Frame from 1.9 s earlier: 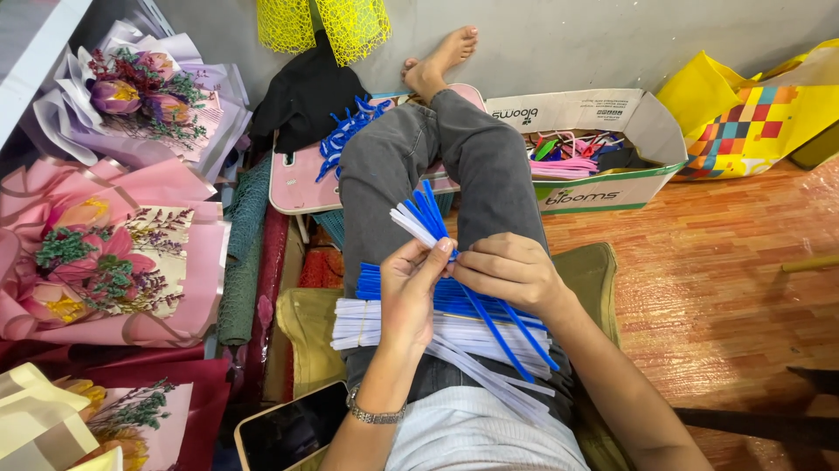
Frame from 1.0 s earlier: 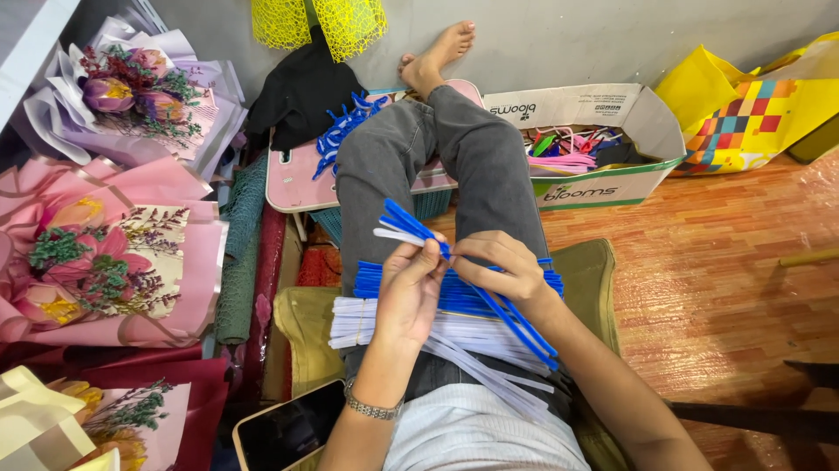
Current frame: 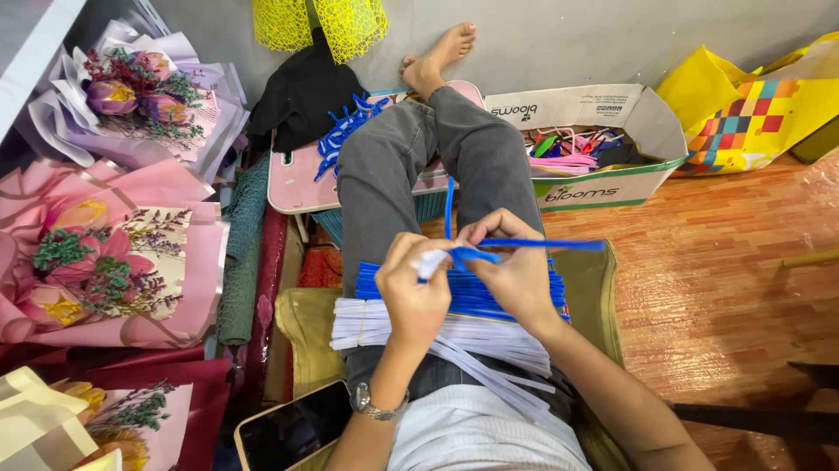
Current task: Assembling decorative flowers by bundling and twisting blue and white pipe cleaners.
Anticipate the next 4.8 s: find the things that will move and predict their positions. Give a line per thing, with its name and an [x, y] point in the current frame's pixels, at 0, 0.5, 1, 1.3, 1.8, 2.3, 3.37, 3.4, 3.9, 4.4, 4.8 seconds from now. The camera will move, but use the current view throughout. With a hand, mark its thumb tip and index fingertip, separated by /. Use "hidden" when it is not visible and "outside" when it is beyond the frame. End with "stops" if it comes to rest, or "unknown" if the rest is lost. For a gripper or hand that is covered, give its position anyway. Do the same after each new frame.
blue and white pipe cleaner flower bundle: [454, 255] [445, 247] [447, 240] [407, 233] [439, 244] [443, 244] [456, 231] [455, 232] [451, 239] [463, 249] [423, 234]
left hand: [450, 245]/[460, 247] [442, 238]/[437, 231] [454, 237]/[443, 232] [401, 224]/[398, 226] [432, 230]/[431, 230] [440, 236]/[438, 226] [460, 238]/[466, 219] [459, 238]/[465, 221] [454, 239]/[457, 236] [477, 248]/[476, 243] [423, 227]/[429, 223]
right hand: [450, 244]/[472, 242] [451, 243]/[464, 222] [455, 240]/[454, 231] [480, 212]/[529, 159] [450, 259]/[441, 258] [454, 248]/[454, 248] [463, 228]/[456, 223] [461, 231]/[453, 225] [476, 223]/[472, 209] [493, 213]/[509, 181] [470, 241]/[490, 228]

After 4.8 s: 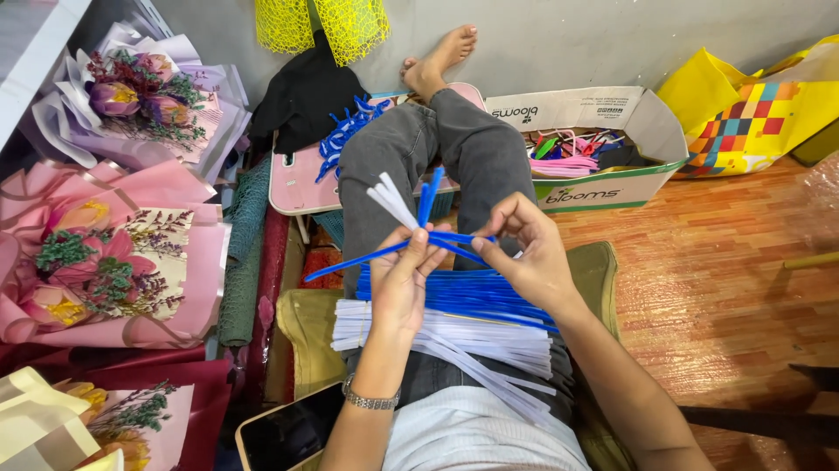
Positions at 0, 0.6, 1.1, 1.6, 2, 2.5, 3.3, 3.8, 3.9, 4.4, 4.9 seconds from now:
blue and white pipe cleaner flower bundle: [425, 235] [463, 253] [479, 278] [463, 261] [451, 251] [424, 239] [453, 252] [424, 249] [390, 241] [368, 225] [409, 235]
thin wooden stick: [472, 318] [472, 318] [472, 318] [472, 318] [472, 318] [472, 318] [472, 318] [472, 318] [472, 318] [472, 316] [532, 276]
left hand: [424, 229]/[430, 224] [474, 249]/[469, 250] [498, 292]/[489, 290] [477, 263]/[467, 266] [464, 251]/[459, 251] [431, 237]/[426, 241] [463, 251]/[459, 252] [432, 244]/[424, 243] [397, 235]/[391, 235] [366, 224]/[376, 216] [405, 231]/[417, 231]
right hand: [472, 243]/[492, 230] [473, 250]/[471, 224] [474, 266]/[478, 264] [521, 207]/[499, 195] [508, 219]/[508, 224] [487, 238]/[482, 239] [488, 238]/[489, 241] [491, 229]/[475, 239] [491, 244]/[486, 270] [475, 305]/[478, 305] [537, 267]/[520, 279]

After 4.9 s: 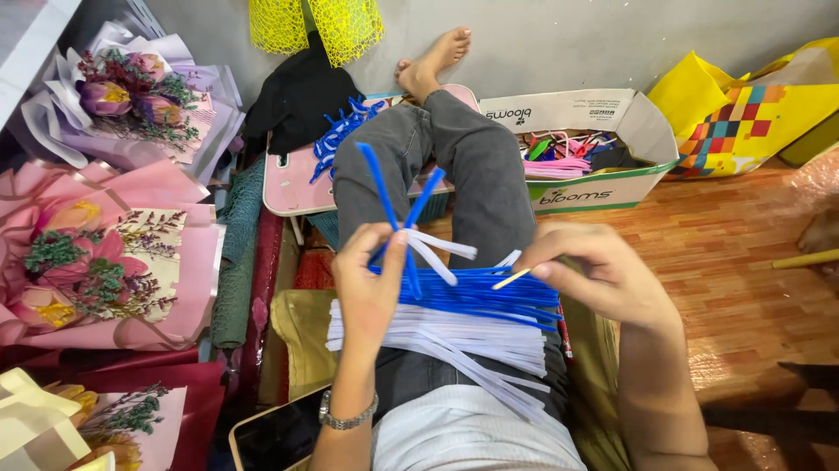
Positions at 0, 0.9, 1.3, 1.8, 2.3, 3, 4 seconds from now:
blue and white pipe cleaner flower bundle: [404, 234] [472, 269] [475, 276] [471, 289] [403, 240] [453, 255] [472, 196]
thin wooden stick: [524, 272] [593, 197] [583, 188] [573, 185] [489, 208] [512, 237] [491, 305]
left hand: [400, 230]/[411, 230] [478, 271]/[486, 263] [480, 277]/[488, 271] [482, 293]/[486, 289] [405, 240]/[408, 241] [479, 256]/[475, 255] [481, 194]/[478, 214]
right hand: [530, 265]/[513, 277] [600, 198]/[594, 196] [593, 185]/[588, 180] [583, 185]/[577, 188] [498, 216]/[498, 219] [520, 250]/[523, 245] [502, 293]/[494, 301]

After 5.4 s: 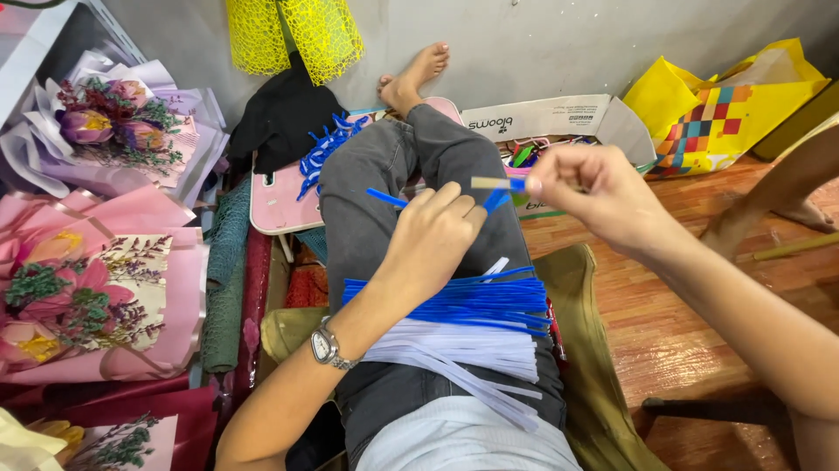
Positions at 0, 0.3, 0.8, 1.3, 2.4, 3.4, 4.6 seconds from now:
blue and white pipe cleaner flower bundle: [452, 211] [451, 205] [459, 216] [454, 215] [458, 205] [459, 198] [455, 188]
thin wooden stick: [511, 184] [510, 182] [508, 179] [511, 194] [508, 178] [514, 187] [489, 192]
left hand: [468, 210]/[470, 223] [464, 199]/[464, 219] [471, 223]/[473, 220] [473, 224]/[470, 219] [477, 203]/[475, 206] [487, 201]/[478, 205] [474, 188]/[477, 189]
right hand: [525, 190]/[526, 198] [530, 221]/[521, 222] [533, 194]/[532, 199] [524, 198]/[523, 202] [522, 186]/[522, 185] [519, 189]/[518, 193] [499, 174]/[504, 172]

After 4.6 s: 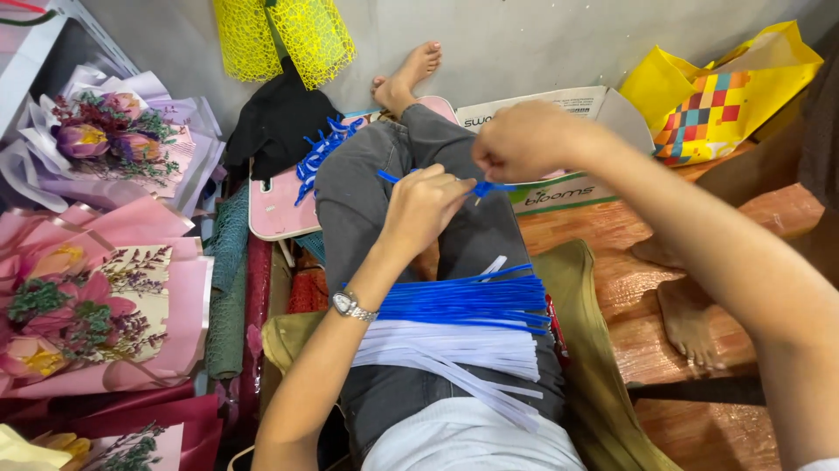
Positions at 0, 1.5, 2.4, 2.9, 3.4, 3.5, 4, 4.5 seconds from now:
blue and white pipe cleaner flower bundle: [448, 188] [385, 242] [336, 266] [392, 279] [323, 251] [370, 247] [396, 257] [404, 263]
thin wooden stick: [482, 191] hidden [471, 211] [470, 204] [411, 346] [422, 342] [490, 187] [486, 192]
left hand: [467, 187]/[470, 189] [378, 234]/[383, 222] [331, 264]/[301, 239] [395, 283]/[384, 268] [320, 241]/[317, 232] [370, 242]/[375, 243] [392, 259]/[389, 240] [406, 265]/[405, 262]
right hand: [491, 173]/[497, 170] [551, 184]/[545, 180] [476, 223]/[461, 203] [478, 212]/[475, 209] [421, 333]/[421, 342] [432, 332]/[428, 339] [492, 198]/[489, 199] [430, 285]/[425, 286]

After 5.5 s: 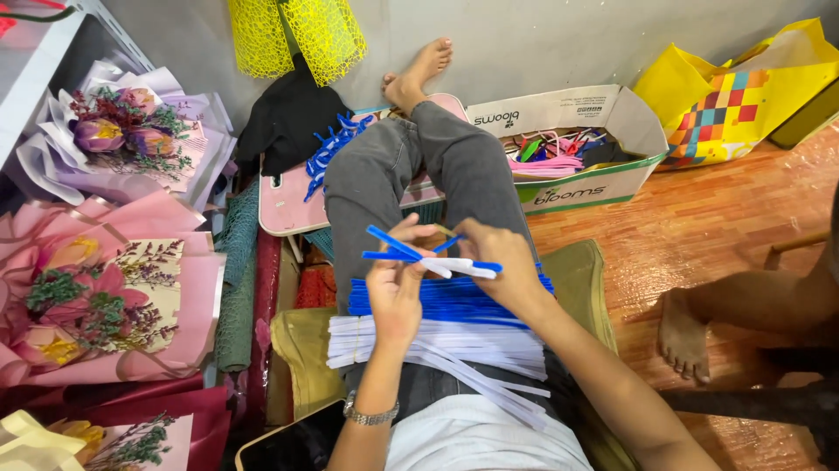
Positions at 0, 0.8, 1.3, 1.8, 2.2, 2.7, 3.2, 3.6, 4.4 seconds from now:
blue and white pipe cleaner flower bundle: [422, 260] [425, 266] [410, 260] [396, 254] [419, 264] [433, 268] [438, 267] [408, 252] [418, 264]
thin wooden stick: [454, 235] [451, 217] [472, 197] [470, 254] [439, 260] [440, 231] [439, 225] [447, 271] [451, 258]
left hand: [427, 258]/[435, 259] [427, 266]/[437, 262] [414, 254]/[416, 257] [400, 257]/[403, 245] [426, 262]/[428, 258] [438, 264]/[440, 268] [444, 260]/[436, 238] [412, 254]/[414, 248] [426, 262]/[425, 257]
right hand: [465, 243]/[460, 234] [464, 226]/[464, 230] [478, 207]/[473, 207] [470, 256]/[472, 254] [445, 278]/[436, 271] [452, 237]/[450, 238] [446, 230]/[442, 228] [455, 261]/[451, 269] [461, 256]/[456, 261]

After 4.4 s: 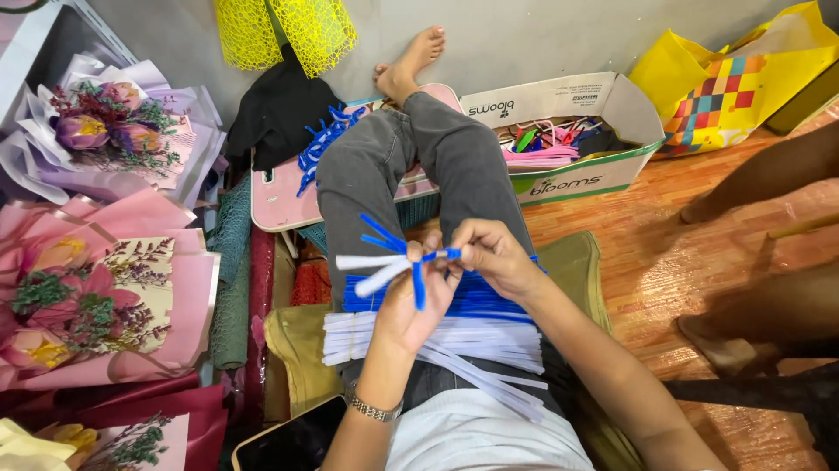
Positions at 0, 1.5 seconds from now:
left hand: [421, 258]/[419, 253] [407, 246]/[409, 248]
right hand: [457, 252]/[451, 257] [435, 260]/[439, 256]

